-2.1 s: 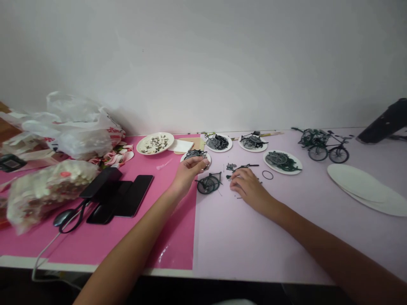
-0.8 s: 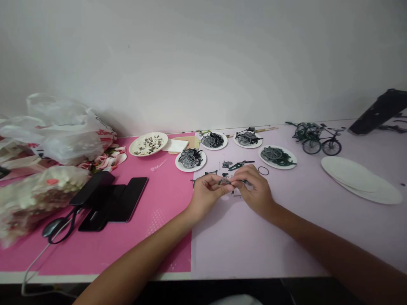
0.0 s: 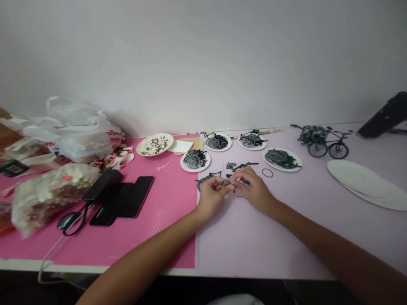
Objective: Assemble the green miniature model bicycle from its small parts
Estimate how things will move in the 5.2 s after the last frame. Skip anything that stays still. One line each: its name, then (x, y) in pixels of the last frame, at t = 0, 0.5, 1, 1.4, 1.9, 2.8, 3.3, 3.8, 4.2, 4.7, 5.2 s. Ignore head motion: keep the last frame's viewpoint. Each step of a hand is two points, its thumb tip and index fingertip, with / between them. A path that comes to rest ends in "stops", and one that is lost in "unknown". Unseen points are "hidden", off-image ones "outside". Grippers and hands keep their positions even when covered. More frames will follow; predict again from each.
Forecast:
left hand: (238, 186)/(227, 186) (238, 186)/(227, 186) (238, 187)/(228, 186) (238, 186)/(228, 186) (237, 186)/(228, 186) (237, 186)/(230, 185) (235, 183)/(230, 182) (235, 183)/(231, 181) stops

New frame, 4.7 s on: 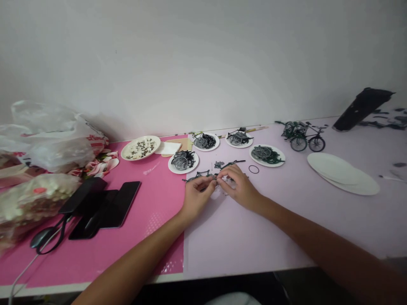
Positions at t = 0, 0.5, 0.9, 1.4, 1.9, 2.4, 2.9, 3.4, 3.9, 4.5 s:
small metal screwdriver: (229, 179) (230, 178) (229, 179) (230, 178) (230, 178) (247, 159) (247, 160) (245, 157) (242, 165) (237, 172)
right hand: (219, 180)/(219, 182) (220, 179)/(220, 181) (220, 179)/(220, 182) (220, 177)/(220, 179) (221, 178)/(221, 179) (238, 158)/(234, 159) (241, 161)/(241, 164) (241, 156)/(237, 156) (235, 162)/(229, 167) (229, 170)/(224, 174)

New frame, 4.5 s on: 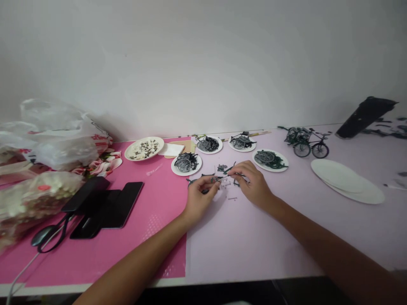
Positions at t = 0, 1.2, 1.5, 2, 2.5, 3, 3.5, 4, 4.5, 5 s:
small metal screwdriver: (241, 176) (240, 177) (240, 178) (240, 178) (240, 179) (240, 178) (238, 180) (235, 180) stops
left hand: (222, 183)/(218, 180) (221, 183)/(217, 180) (221, 182)/(216, 180) (220, 182)/(215, 180) (218, 180)/(214, 178) (219, 180)/(215, 178) (218, 181)/(216, 178) (216, 182)/(218, 178) stops
right hand: (233, 173)/(228, 177) (233, 173)/(228, 176) (232, 174)/(228, 176) (233, 174)/(228, 177) (233, 175)/(227, 178) (231, 175)/(226, 176) (228, 178)/(226, 183) (226, 183)/(228, 181) (227, 179)/(234, 189) (226, 181)/(229, 183)

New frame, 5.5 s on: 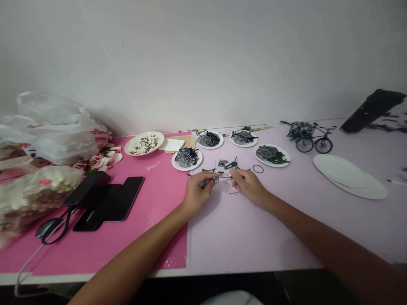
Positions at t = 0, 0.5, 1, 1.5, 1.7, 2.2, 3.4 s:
right hand: (230, 169)/(234, 186) (227, 174)/(232, 177) (226, 176)/(230, 179) (227, 174)/(235, 181) (228, 173)/(238, 183) (226, 178)/(229, 183) (225, 178)/(231, 183)

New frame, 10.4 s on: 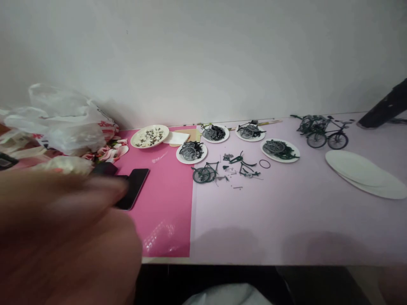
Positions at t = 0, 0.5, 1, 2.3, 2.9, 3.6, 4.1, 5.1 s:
dark miniature bicycle frame: (209, 169) (209, 169) (209, 170) (214, 162) (215, 160) (208, 160) (218, 173) (218, 168)
small metal screwdriver: hidden hidden (272, 142) (238, 165) (240, 163) (246, 158) (248, 159) (243, 162)

